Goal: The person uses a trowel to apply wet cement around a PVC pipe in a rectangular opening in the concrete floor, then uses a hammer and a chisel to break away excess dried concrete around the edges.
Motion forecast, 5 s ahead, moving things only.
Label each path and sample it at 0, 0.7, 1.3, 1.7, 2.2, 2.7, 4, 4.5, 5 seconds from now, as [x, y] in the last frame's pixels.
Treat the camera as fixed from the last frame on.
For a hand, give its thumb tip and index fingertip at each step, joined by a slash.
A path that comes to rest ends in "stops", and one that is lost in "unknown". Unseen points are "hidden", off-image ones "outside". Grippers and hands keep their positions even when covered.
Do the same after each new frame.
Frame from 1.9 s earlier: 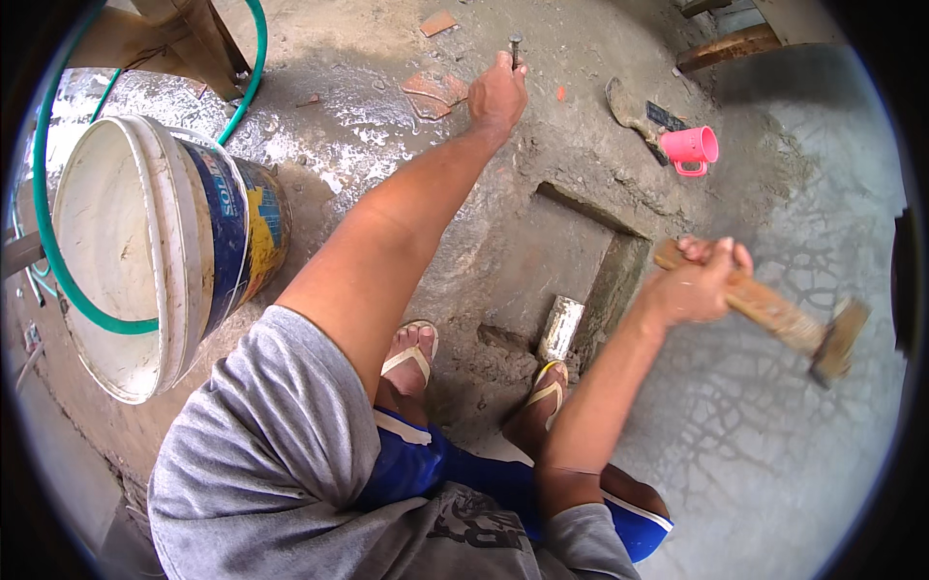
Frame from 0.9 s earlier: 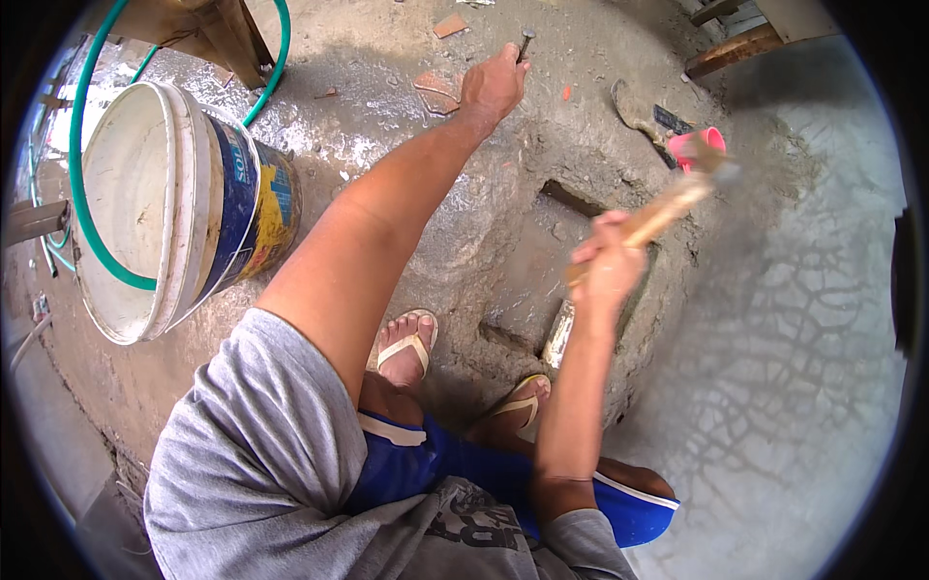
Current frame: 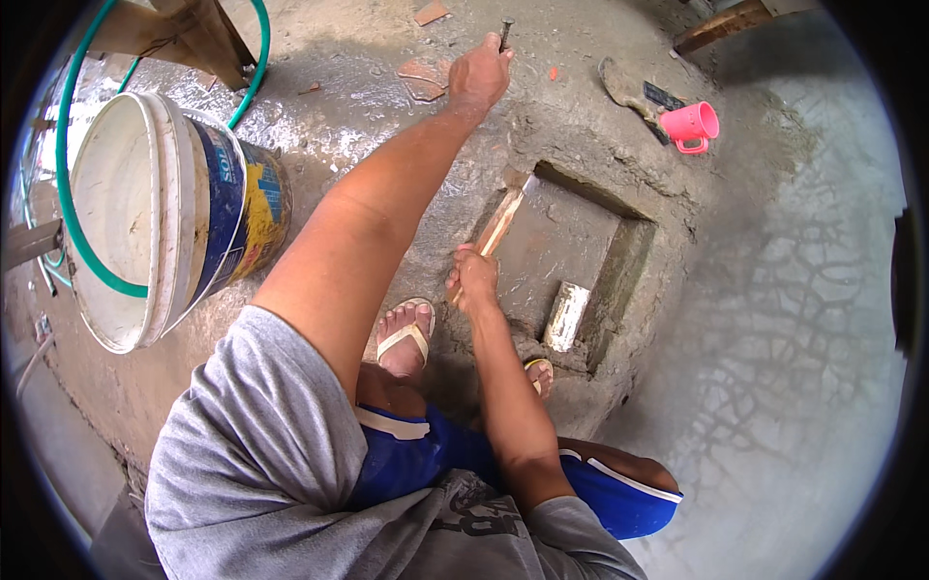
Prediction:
hatchet-style hammer with wooden handle: [496, 225] [510, 215] [621, 240] [565, 203] [570, 207] [569, 198] [716, 223] [652, 194] [557, 198]
thin steel chisel: [504, 39] [511, 48] [498, 165] [504, 176] [517, 175] [513, 175] [504, 171] [507, 171] [512, 174]
left hand: [520, 53]/[504, 52] [518, 65]/[505, 61] [512, 168]/[506, 160] [514, 186]/[508, 177] [519, 190]/[516, 180] [514, 185]/[509, 178] stops
right hand: [497, 240]/[502, 238] [477, 238]/[474, 236] [577, 240]/[587, 231] [553, 226]/[556, 228] [568, 230]/[579, 223] [564, 220]/[575, 213] [630, 190]/[640, 182] [597, 211]/[602, 199] [570, 223]/[577, 212]

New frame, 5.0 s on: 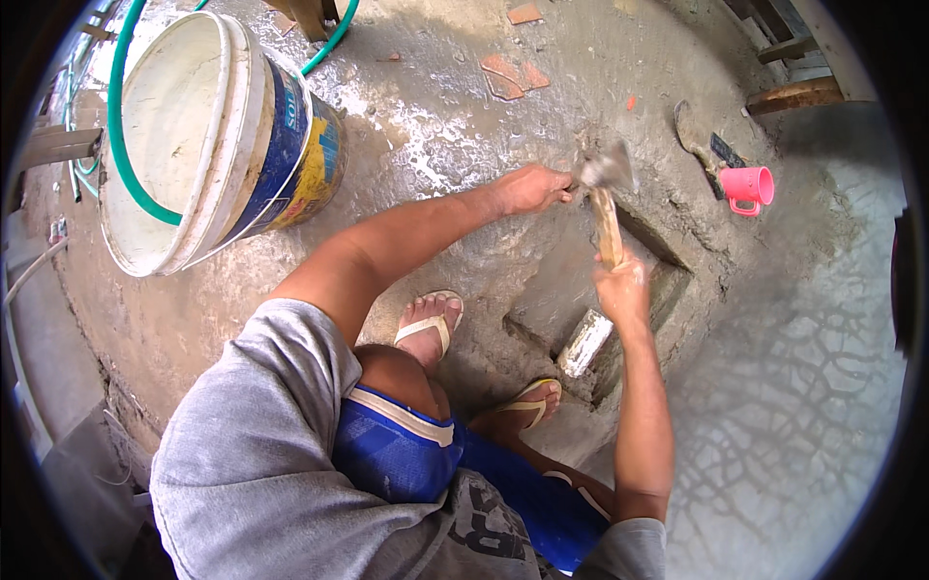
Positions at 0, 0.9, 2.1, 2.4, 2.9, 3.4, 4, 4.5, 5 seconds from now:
hatchet-style hammer with wooden handle: [607, 222] [592, 211] [589, 258] [733, 293] [683, 250] [573, 193] [618, 182] [674, 240] [618, 237]
thin steel chisel: [565, 188] [549, 182] [543, 178] [575, 161] [540, 170] [538, 176] [514, 151] [546, 172] [563, 188]
broken chunk of grey concrete: hidden hidden [553, 226] [721, 241] hidden hidden hidden hidden hidden
left hand: [563, 196]/[554, 189] [550, 192]/[547, 186] [552, 177]/[553, 178] [574, 152]/[575, 153] [541, 161]/[540, 163] [541, 174]/[536, 174] [516, 149]/[517, 152] [550, 175]/[547, 174] [564, 193]/[556, 187]
right hand: [613, 250]/[623, 240] [585, 259]/[585, 254] [560, 245]/[572, 247] [715, 258]/[721, 267] [649, 242]/[652, 244] [537, 194]/[553, 201] [586, 176]/[596, 173] [646, 238]/[652, 238] [598, 257]/[611, 251]

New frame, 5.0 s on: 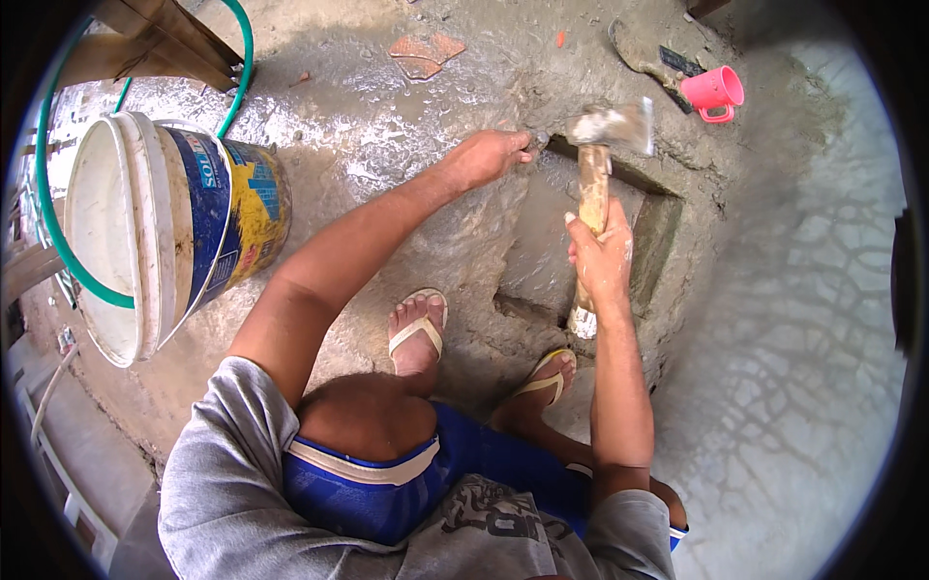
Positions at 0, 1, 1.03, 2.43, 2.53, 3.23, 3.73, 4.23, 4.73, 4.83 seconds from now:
hatchet-style hammer with wooden handle: [594, 186] [642, 143] [658, 148] [570, 134] [593, 124] [604, 219] [824, 190] [762, 126] [669, 179] [666, 181]
thin steel chisel: [525, 148] [527, 148] [524, 151] [525, 113] [522, 110] [511, 101] [541, 113] [526, 109] [529, 89] [537, 91]
left hand: [527, 153]/[517, 149] [525, 154]/[522, 157] [524, 155]/[520, 156] [527, 119]/[526, 115] [528, 123]/[525, 116] [516, 96]/[515, 98] [538, 117]/[537, 115] [528, 109]/[531, 111] [533, 98]/[533, 93] [536, 97]/[536, 94]
right hand: [576, 213]/[590, 202] [601, 187]/[613, 182] [605, 180]/[618, 176] [576, 157]/[594, 157] [573, 159]/[590, 162] [579, 224]/[581, 228] [735, 129]/[747, 128] [693, 107]/[704, 108] [629, 180]/[638, 180] [626, 180]/[634, 180]

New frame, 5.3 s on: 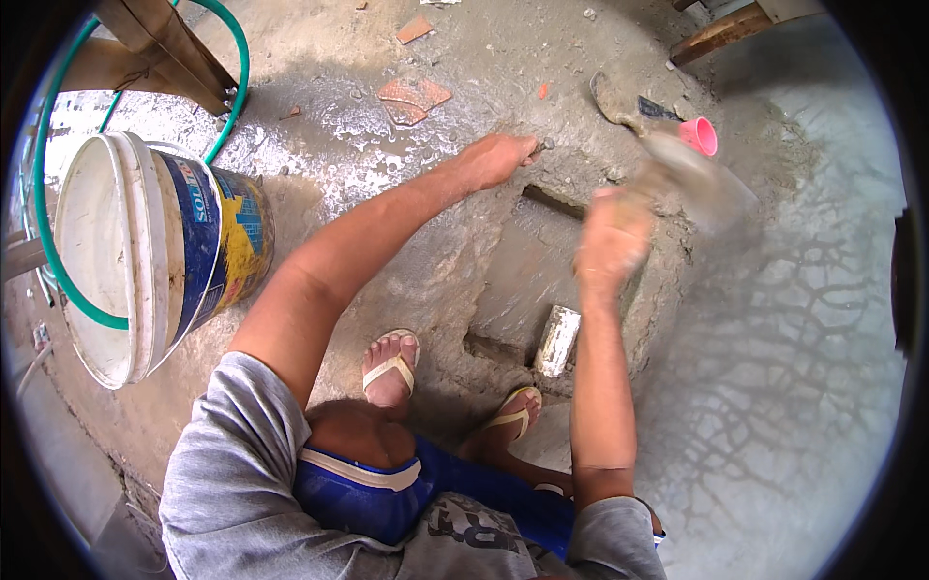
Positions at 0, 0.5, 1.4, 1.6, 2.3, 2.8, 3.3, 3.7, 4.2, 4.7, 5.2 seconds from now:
hatchet-style hammer with wooden handle: [653, 188] [567, 190] [693, 213] [794, 267] [558, 177] [594, 223] [617, 213] [563, 201] [570, 195] [608, 165] [564, 227]
thin steel chisel: [534, 151] [532, 162] [525, 140] [529, 145] [524, 147] [535, 136] [521, 145] [520, 158] [527, 160] [512, 157] [473, 141]
left hand: [526, 151]/[519, 161] [534, 163]/[525, 170] [527, 153]/[523, 143] [528, 156]/[525, 148] [526, 158]/[525, 147] [532, 143]/[530, 138] [522, 159]/[516, 150] [523, 169]/[515, 161] [524, 171]/[521, 163] [517, 169]/[510, 162] [480, 135]/[482, 134]
right hand: [600, 196]/[609, 198] [552, 214]/[562, 212] [657, 211]/[664, 212] [728, 190]/[745, 195] [540, 204]/[551, 199] [561, 235]/[566, 234] [588, 225]/[597, 222] [552, 217]/[561, 211] [552, 215]/[561, 213] [563, 189]/[572, 191] [530, 240]/[535, 238]

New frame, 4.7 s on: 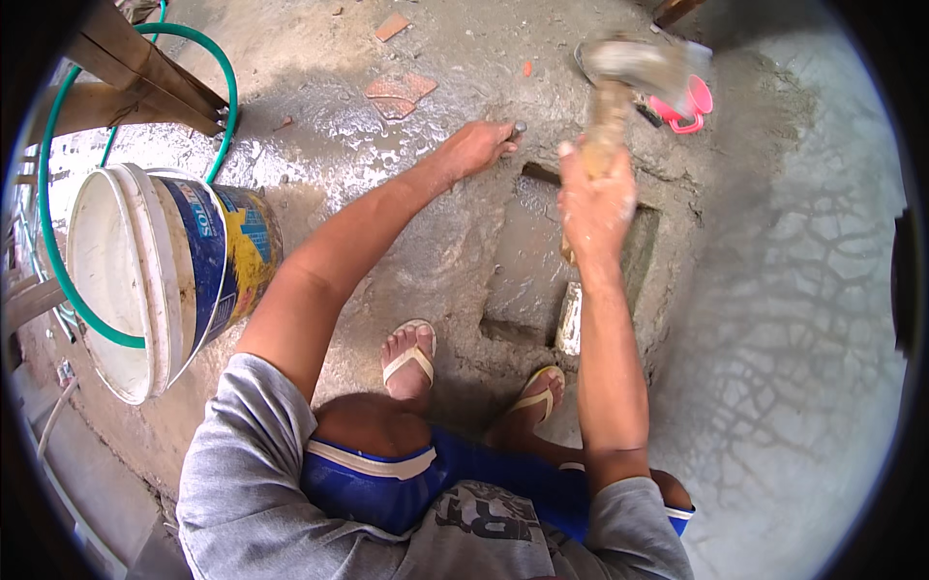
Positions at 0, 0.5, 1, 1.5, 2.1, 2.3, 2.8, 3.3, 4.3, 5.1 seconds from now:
hatchet-style hammer with wooden handle: [605, 130] [571, 199] [528, 250] [567, 228] [639, 187] [741, 233] [744, 216] [645, 159] [545, 256] [616, 209]
thin steel chisel: [511, 136] [470, 125] [478, 126] [536, 124] [537, 138] [539, 137] [531, 133] [527, 132] [490, 138] [508, 154]
left hand: [518, 147]/[510, 141] [476, 118]/[478, 117] [488, 127]/[481, 127] [532, 134]/[526, 129] [537, 145]/[531, 137] [542, 146]/[538, 138] [537, 143]/[533, 137] [531, 141]/[527, 132] [494, 134]/[494, 132] [511, 166]/[507, 155]
right hand: [562, 160]/[572, 161] [537, 217]/[543, 214] [507, 266]/[511, 266] [545, 243]/[549, 242] [612, 190]/[619, 186] [669, 186]/[678, 187] [662, 166]/[677, 165] [596, 173]/[607, 171] [520, 268]/[525, 265] [579, 226]/[592, 218]

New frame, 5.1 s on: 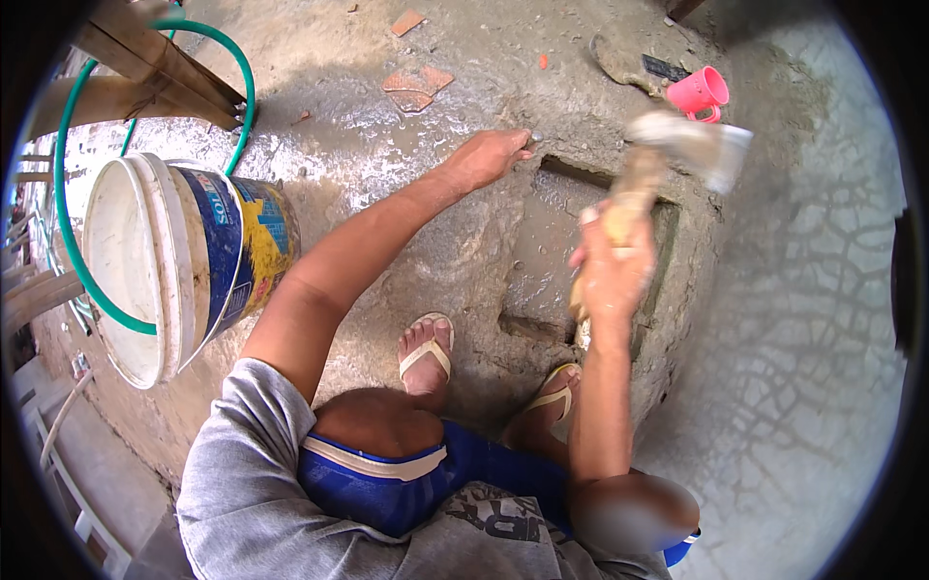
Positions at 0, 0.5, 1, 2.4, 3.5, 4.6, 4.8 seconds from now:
hatchet-style hammer with wooden handle: [633, 196] [651, 163] [601, 193] [586, 179] [790, 243] [572, 217] [577, 221]
thin steel chisel: [524, 145] [535, 152] [513, 140] [539, 140] [528, 145] [493, 168] [500, 174]
left hand: [527, 157]/[523, 146] [526, 151]/[524, 148] [521, 143]/[516, 140] [535, 140]/[529, 145] [526, 144]/[520, 147] [503, 171]/[497, 163] [505, 181]/[506, 172]
right hand: [596, 213]/[608, 206] [612, 186]/[621, 174] [571, 223]/[582, 212] [571, 209]/[582, 197] [699, 176]/[713, 175] [540, 246]/[549, 238] [545, 246]/[553, 239]

